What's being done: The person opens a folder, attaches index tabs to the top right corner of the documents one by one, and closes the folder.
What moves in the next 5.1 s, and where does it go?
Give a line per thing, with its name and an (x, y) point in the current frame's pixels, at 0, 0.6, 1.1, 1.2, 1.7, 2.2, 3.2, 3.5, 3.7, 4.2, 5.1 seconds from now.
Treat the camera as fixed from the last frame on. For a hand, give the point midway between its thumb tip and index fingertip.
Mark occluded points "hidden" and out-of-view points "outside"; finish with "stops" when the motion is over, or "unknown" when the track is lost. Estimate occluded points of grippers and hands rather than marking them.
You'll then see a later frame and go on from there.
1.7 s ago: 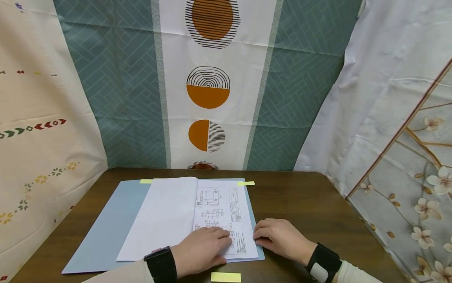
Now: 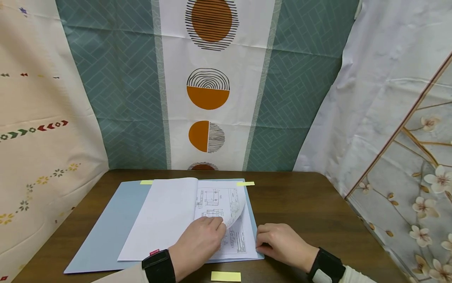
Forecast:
technical drawing page: (222, 211) (210, 193) (183, 202) (182, 203) (168, 214) (168, 215) (164, 215) (165, 214) stops
left hand: (218, 234) (187, 228) (182, 233) (182, 236) (179, 245) (178, 247) (174, 245) (175, 241) (180, 236) (211, 262) (218, 280)

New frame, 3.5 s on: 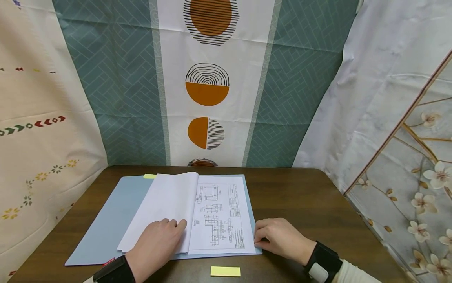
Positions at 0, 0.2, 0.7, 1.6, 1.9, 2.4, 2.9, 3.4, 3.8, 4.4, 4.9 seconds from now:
yellow index tab pad: (225, 271) (225, 271) (225, 271) (225, 271) (225, 271) (227, 271) (229, 269) (229, 269) (229, 267) (224, 234) (223, 221)
left hand: (175, 237) (180, 232) (211, 257) (217, 275) (216, 276) (216, 275) (216, 271) (219, 274) (217, 271) (215, 239) (214, 226)
right hand: (254, 248) (253, 248) (254, 248) (253, 248) (253, 248) (254, 248) (254, 248) (254, 248) (254, 248) (251, 241) (241, 224)

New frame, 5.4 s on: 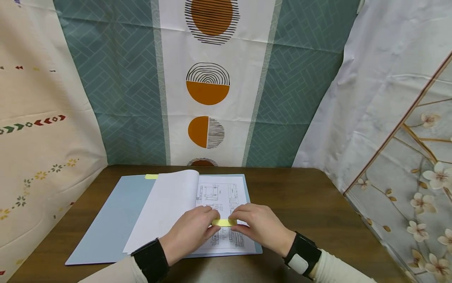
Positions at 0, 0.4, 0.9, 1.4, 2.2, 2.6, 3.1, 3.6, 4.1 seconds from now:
yellow index tab pad: (224, 222) (223, 224) (222, 224) (224, 227) (226, 230) (227, 232) (229, 236) (226, 239) (222, 236)
left hand: (217, 228) (217, 229) (217, 230) (218, 232) (218, 234) (220, 237) (221, 240) (218, 241) (215, 241)
right hand: (229, 228) (229, 229) (229, 229) (231, 229) (229, 229) (230, 227) (230, 226) (232, 224) (239, 222)

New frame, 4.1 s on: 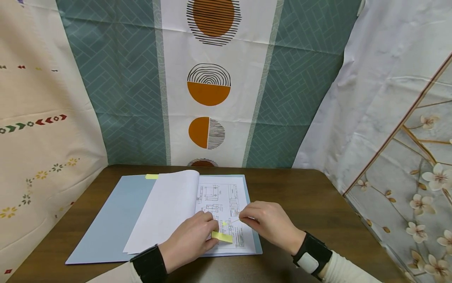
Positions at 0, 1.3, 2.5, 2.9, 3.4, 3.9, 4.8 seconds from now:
yellow index tab pad: (222, 237) (227, 273) stops
yellow index tab: (230, 222) (235, 221) (237, 221) (239, 219) (242, 206) (245, 187) (241, 180)
left hand: (215, 241) (218, 277) (221, 267) (212, 231) (203, 222) stops
right hand: (239, 222) (244, 221) (246, 222) (248, 220) (249, 208) (249, 188) (245, 176)

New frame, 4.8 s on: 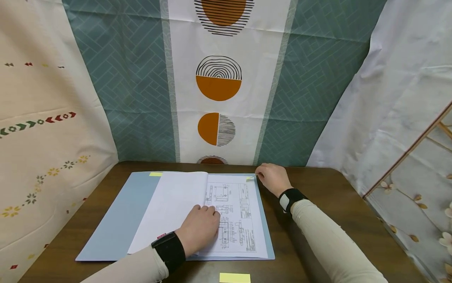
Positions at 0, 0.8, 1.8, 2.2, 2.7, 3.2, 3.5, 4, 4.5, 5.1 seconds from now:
left hand: (214, 224) (215, 223) (215, 224) (214, 224) (227, 205) (250, 193) (252, 191) (251, 190) (249, 188) (252, 192)
right hand: (256, 175) (257, 180) (256, 183) stops

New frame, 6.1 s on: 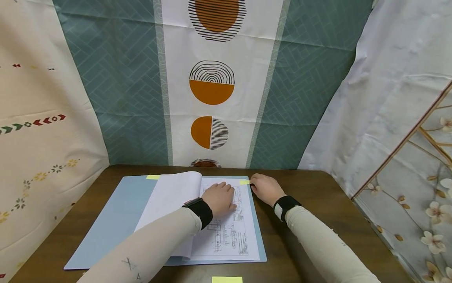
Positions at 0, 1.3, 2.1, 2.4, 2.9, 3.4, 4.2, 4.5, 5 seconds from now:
yellow index tab: (245, 182) (245, 182) (245, 182) (245, 182) (245, 182) (245, 182) (250, 181) (233, 173) (179, 149)
technical drawing page: (227, 222) (227, 222) (227, 222) (227, 222) (226, 219) (226, 216) (226, 211) (218, 203) (190, 199)
left hand: (232, 199) (232, 255) (230, 258) (231, 258) (230, 256) (227, 247) (223, 238) (204, 224) (173, 227)
right hand: (249, 186) (257, 241) (257, 254) stops

